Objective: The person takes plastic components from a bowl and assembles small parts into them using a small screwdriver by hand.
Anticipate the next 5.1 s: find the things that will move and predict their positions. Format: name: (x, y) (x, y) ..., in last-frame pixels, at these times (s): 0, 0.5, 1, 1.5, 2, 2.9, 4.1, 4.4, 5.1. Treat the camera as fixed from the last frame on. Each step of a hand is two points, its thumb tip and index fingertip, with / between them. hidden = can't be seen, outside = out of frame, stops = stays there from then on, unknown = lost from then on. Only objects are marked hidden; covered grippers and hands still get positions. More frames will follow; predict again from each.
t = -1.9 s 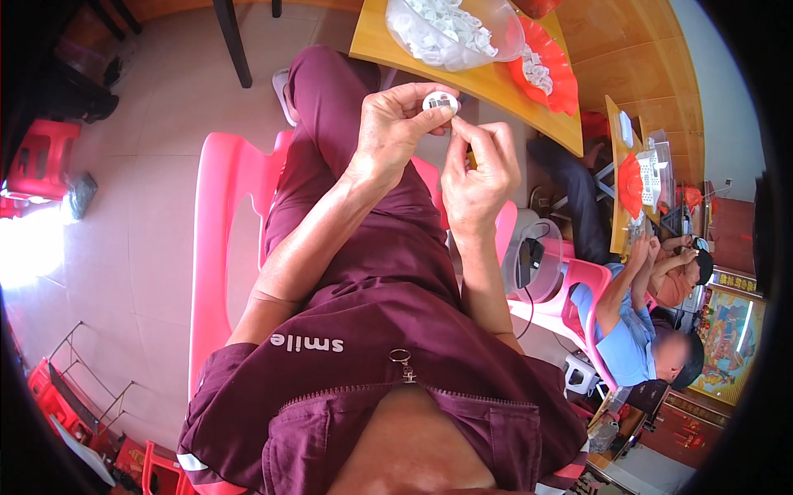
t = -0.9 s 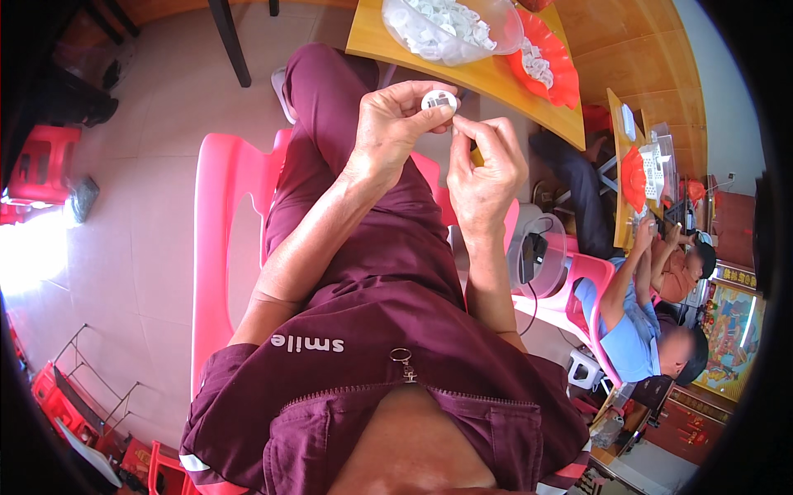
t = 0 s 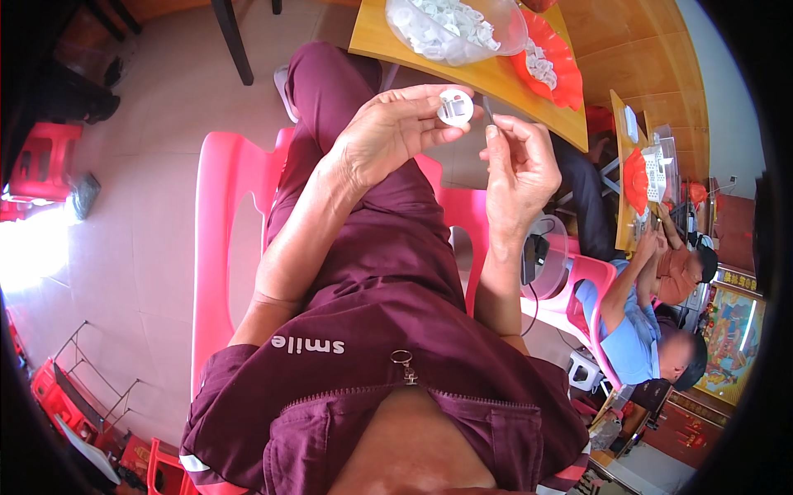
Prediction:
small yellow-handled screwdriver: (494, 129) (502, 149) (513, 162) (514, 167) (491, 163) (456, 158) stops
round white plastic component: (455, 108) (468, 115) (463, 129) (462, 134) (451, 129) (430, 132) (415, 130) (418, 130) (425, 130)
left hand: (438, 94)/(464, 92) (442, 97)/(473, 95) (444, 87)/(485, 116) (457, 101)/(468, 123) (458, 96)/(457, 130) (427, 101)/(422, 124) (404, 93)/(414, 122) (408, 95)/(417, 123) (416, 90)/(426, 122)
right hand: (490, 131)/(496, 121) (501, 130)/(509, 119) (509, 140)/(516, 126) (500, 152)/(509, 142) (480, 153)/(484, 143) (454, 157)/(454, 146) (446, 159)/(448, 146) stops

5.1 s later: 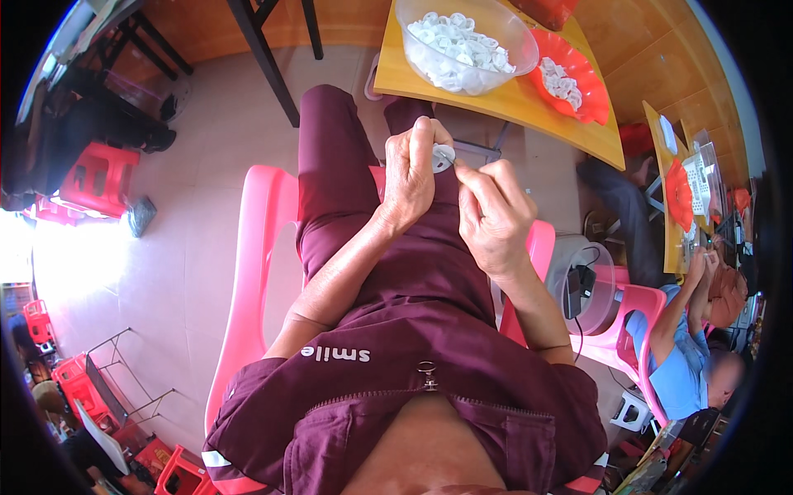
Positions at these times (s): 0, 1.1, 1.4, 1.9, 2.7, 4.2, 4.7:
small yellow-handled screwdriver: (468, 181) (463, 183) (467, 175) hidden hidden (512, 165) (508, 164)
round white plastic component: (440, 157) (438, 161) (430, 154) (457, 171) hidden hidden hidden
round white plastic component: hidden hidden hidden hidden hidden (483, 147) (463, 163)
left hand: (425, 119)/(442, 150) (431, 129)/(437, 154) (423, 125)/(435, 150) (439, 140)/(464, 158) (450, 152)/(461, 163) (462, 144)/(467, 115) (458, 157)/(457, 146)
right hand: (462, 181)/(458, 167) (462, 184)/(459, 176) (463, 180)/(465, 159) (452, 182)/(462, 155) (512, 38)/(511, 33) (502, 131)/(483, 122) (472, 154)/(472, 150)

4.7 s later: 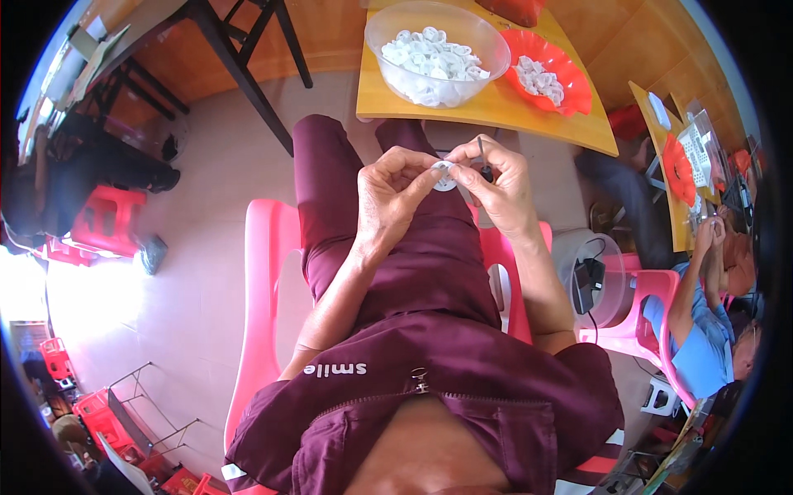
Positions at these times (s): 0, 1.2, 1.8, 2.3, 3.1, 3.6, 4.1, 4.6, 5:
small yellow-handled screwdriver: (487, 171) (483, 185) (479, 188) (473, 195) (468, 198) (469, 195) (467, 193) (467, 190) (462, 195)
round white plastic component: (444, 176) (432, 167) (429, 166) stops
left hand: (438, 170)/(436, 161) (418, 182)/(422, 146) (408, 177)/(419, 146) (414, 184)/(418, 147) (415, 188)/(417, 150) (412, 184)/(416, 148) (414, 181)/(419, 148) (408, 178)/(416, 146) (405, 174)/(418, 145)
right hand: (451, 166)/(450, 162) (471, 179)/(458, 143) (460, 185)/(456, 158) (461, 185)/(447, 166) (455, 190)/(441, 171) (456, 186)/(442, 168) (453, 183)/(438, 165) (448, 184)/(437, 168) (444, 186)/(431, 174)

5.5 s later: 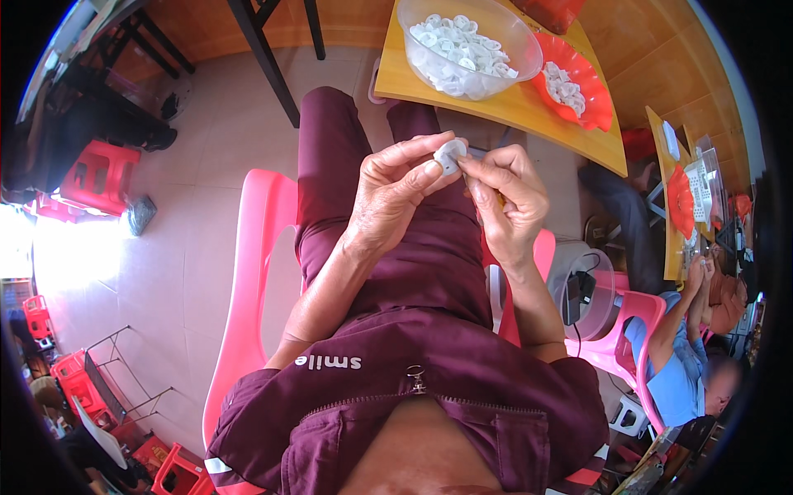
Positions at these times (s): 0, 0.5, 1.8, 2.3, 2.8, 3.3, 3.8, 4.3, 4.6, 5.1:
small yellow-handled screwdriver: (486, 187) (480, 189) (477, 194) (485, 191) (493, 187) (466, 188) (456, 186) (449, 187) (461, 186) (458, 188)
round white plastic component: (451, 155) (444, 150) (446, 151) (438, 148) (434, 154) (423, 169) (429, 175) stops
left hand: (433, 166)/(444, 133) (441, 165)/(444, 135) (436, 161)/(443, 134) (438, 162)/(440, 137) (413, 136)/(448, 136) (400, 130)/(443, 172) (415, 139)/(441, 185) (415, 143)/(438, 188) (408, 136)/(443, 185) (414, 143)/(442, 180)
right hand: (469, 176)/(463, 161) (465, 177)/(455, 159) (466, 182)/(458, 160) (455, 186)/(446, 165) (480, 178)/(474, 160) (462, 182)/(450, 165) (465, 190)/(451, 177) (460, 190)/(454, 188) (466, 190)/(452, 177) (460, 190)/(452, 178)

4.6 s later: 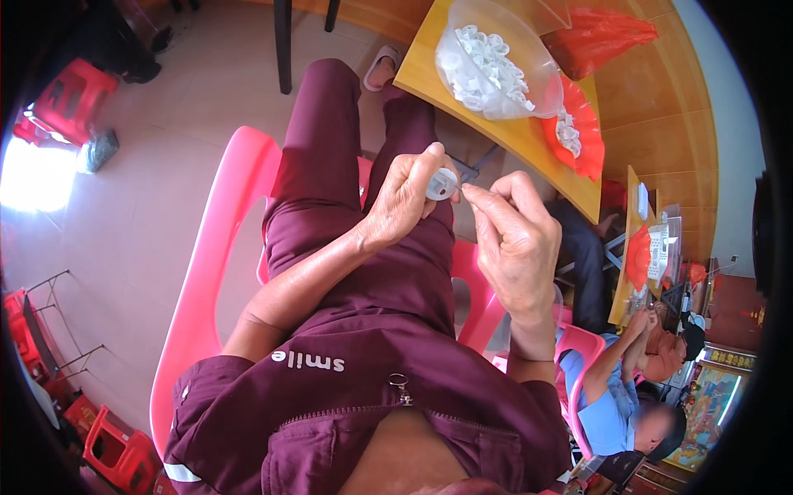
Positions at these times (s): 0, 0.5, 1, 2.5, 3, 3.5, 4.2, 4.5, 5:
small yellow-handled screwdriver: (476, 203) (471, 204) (465, 207) (492, 205) (489, 204) (494, 213) (487, 207) (481, 201) (473, 205)
round white plastic component: (440, 183) (442, 184) (440, 178) (453, 184) (455, 181) (462, 188) (454, 181) stops
left hand: (434, 138)/(451, 196) (438, 147)/(448, 190) (437, 157)/(432, 180) (456, 135)/(462, 197) (455, 136)/(466, 189) (465, 145)/(468, 194) (449, 141)/(465, 191) (449, 147)/(461, 184) (447, 153)/(450, 187)
right hand: (478, 208)/(471, 193) (471, 206)/(469, 193) (464, 201)/(458, 197) (489, 212)/(486, 190) (486, 211)/(482, 189) (490, 225)/(486, 199) (484, 214)/(484, 190) (487, 207)/(480, 184) (474, 221)/(468, 195)

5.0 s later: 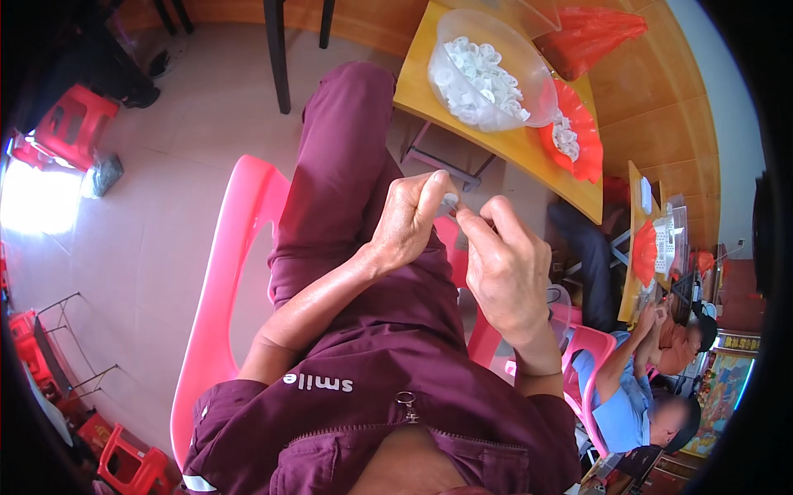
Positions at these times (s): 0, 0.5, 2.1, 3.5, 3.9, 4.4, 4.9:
small yellow-handled screwdriver: (471, 223) (456, 206) (500, 234) (479, 222) (487, 230) (486, 235) (475, 227)
round white plastic component: (447, 202) (441, 188) (472, 216) (457, 202) (462, 210) (445, 199) (446, 202)
left hand: (443, 173)/(448, 205) (433, 161)/(439, 186) (460, 199)/(491, 204) (456, 187)/(475, 198) (457, 187)/(477, 207) (438, 169)/(460, 203) (443, 177)/(458, 200)
right hand: (473, 238)/(465, 214) (463, 222)/(455, 200) (493, 234)/(497, 221) (481, 222)/(477, 212) (483, 237)/(482, 221) (483, 227)/(480, 214) (475, 224)/(472, 212)

